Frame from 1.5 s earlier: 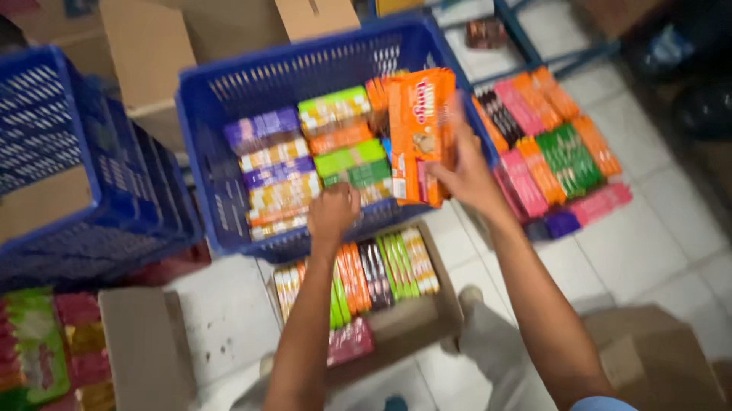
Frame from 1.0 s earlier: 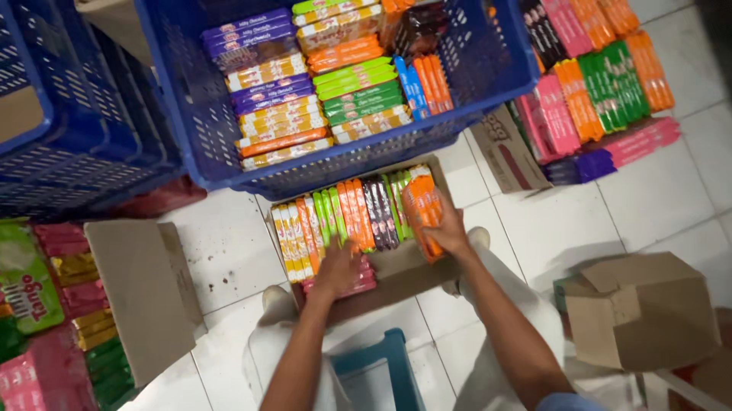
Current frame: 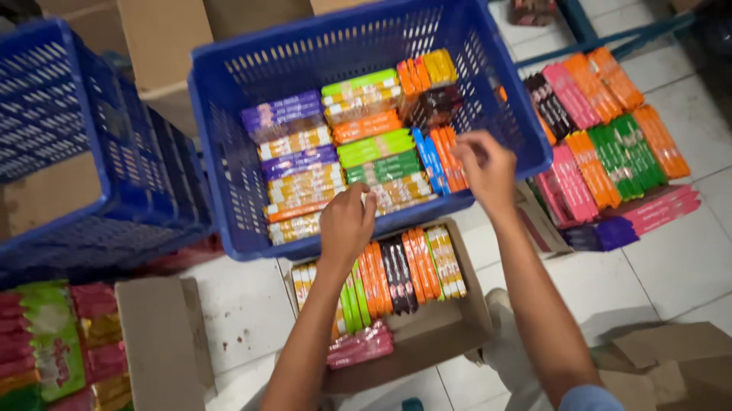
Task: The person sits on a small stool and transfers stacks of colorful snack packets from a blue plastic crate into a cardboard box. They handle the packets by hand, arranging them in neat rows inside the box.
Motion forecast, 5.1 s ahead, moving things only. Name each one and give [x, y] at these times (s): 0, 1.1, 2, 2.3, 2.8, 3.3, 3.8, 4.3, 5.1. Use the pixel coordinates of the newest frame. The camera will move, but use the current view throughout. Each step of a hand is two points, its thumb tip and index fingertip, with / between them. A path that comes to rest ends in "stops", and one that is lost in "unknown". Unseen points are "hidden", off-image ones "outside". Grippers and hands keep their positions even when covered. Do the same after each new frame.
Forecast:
stack of dark brown wafer packets: [435, 106] [417, 114] [496, 291] [473, 262] [441, 261] stops
stack of green and gold wafer packets: [361, 95] [361, 95] [361, 95] [361, 95] [361, 95] [361, 95] [361, 95] [361, 104] [350, 137]
left hand: [372, 195]/[367, 195] [371, 203]/[361, 214] [368, 273]/[374, 265] [378, 355]/[377, 345] [376, 373]/[376, 379] [308, 199]/[303, 202] [313, 204]/[305, 214] [312, 209]/[302, 221] [307, 199]/[305, 209]
right hand: [458, 146]/[456, 142] [433, 129]/[427, 92] [508, 306]/[550, 271] [466, 286]/[500, 276] [447, 301]/[458, 273] [410, 151]/[413, 141] [367, 119]/[362, 87] [357, 132]/[360, 97] [391, 154]/[380, 96]

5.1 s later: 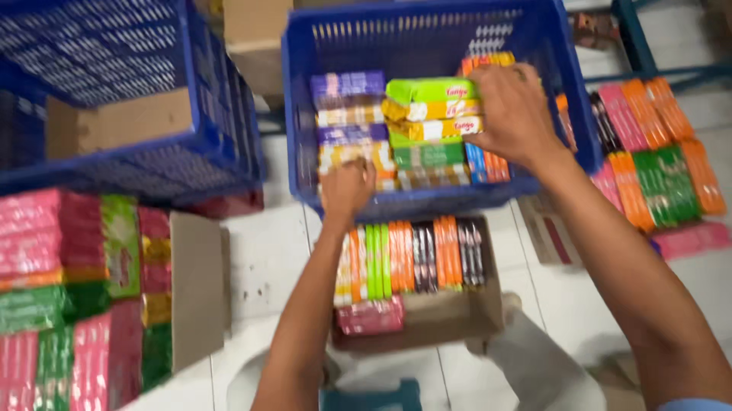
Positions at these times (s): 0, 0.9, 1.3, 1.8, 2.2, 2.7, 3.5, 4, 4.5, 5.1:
stack of green and gold wafer packets: [435, 108] [368, 339] [374, 338] [357, 324] [360, 324] [369, 313] stops
stack of purple wafer packets: [348, 88] [348, 88] [348, 88] [348, 88] [348, 88] [348, 88] [348, 88] [340, 106] [343, 99] [406, 293]
left hand: [370, 163]/[363, 173] [296, 331]/[289, 322] [298, 326]/[291, 318] [315, 316]/[307, 310] [319, 317]/[309, 310] [320, 292]/[322, 288] [340, 195]/[338, 203] [335, 192]/[335, 204] [331, 196]/[332, 204] [312, 282]/[310, 269]
right hand: [461, 134]/[469, 77] [384, 354]/[370, 326] [395, 354]/[391, 333] [366, 322]/[365, 302] [380, 313]/[383, 306] [394, 299]/[397, 297] [369, 120]/[363, 93] [365, 117]/[364, 88] [372, 109]/[365, 79] [434, 321]/[440, 266]

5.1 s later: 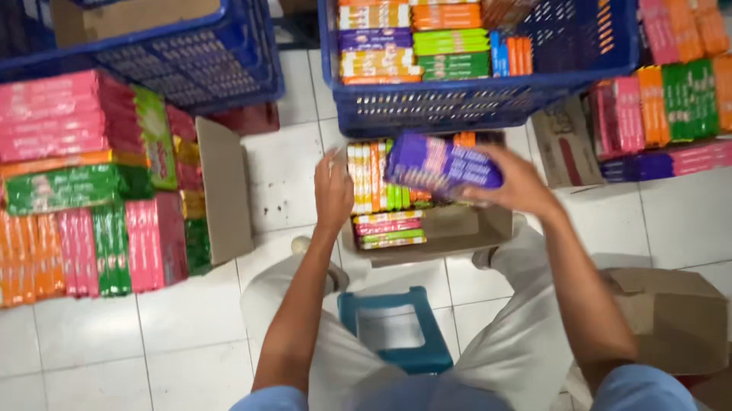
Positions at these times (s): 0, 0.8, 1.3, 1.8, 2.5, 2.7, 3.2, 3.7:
stack of purple wafer packets: [444, 166] [390, 235] [390, 231] stops
stack of orange and gold wafer packets: [380, 75] [380, 75] [380, 75] [380, 75] [380, 75] [378, 69] [384, 62] [398, 34]
left hand: [346, 175]/[345, 162] [358, 264]/[349, 259] [356, 262]/[347, 258] [388, 82]/[387, 86] [391, 75]/[379, 92] [389, 77]/[378, 91] [388, 79]/[378, 91] [389, 73]/[376, 84]
right hand: [465, 198]/[472, 151] [411, 241]/[424, 214] [406, 238]/[425, 208] [471, 85]/[471, 79] [397, 76]/[397, 70] [395, 98]/[385, 70] [400, 81]/[394, 65] [422, 49]/[407, 18]

